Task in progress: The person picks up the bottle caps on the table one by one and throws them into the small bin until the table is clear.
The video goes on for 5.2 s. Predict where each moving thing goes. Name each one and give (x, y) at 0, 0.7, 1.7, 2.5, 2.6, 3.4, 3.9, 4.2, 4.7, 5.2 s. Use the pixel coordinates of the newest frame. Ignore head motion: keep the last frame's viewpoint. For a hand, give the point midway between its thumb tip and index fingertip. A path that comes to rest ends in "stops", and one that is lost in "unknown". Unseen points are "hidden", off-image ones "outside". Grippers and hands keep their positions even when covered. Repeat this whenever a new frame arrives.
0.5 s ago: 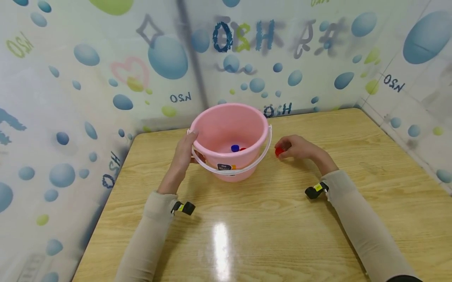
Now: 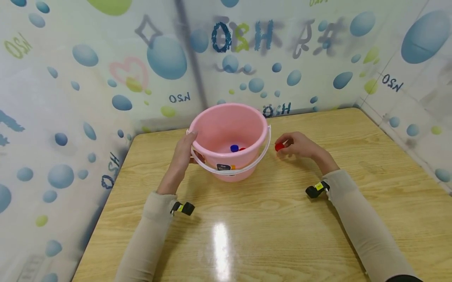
red bottle cap: (279, 146) (281, 138) (280, 127) (277, 111) (275, 109) (252, 103) (242, 100) (238, 101) (226, 100) (221, 98)
right hand: (273, 148) (275, 138) (274, 128) (270, 112) (269, 111) (245, 106) (235, 103) (230, 104) (220, 103) (213, 102)

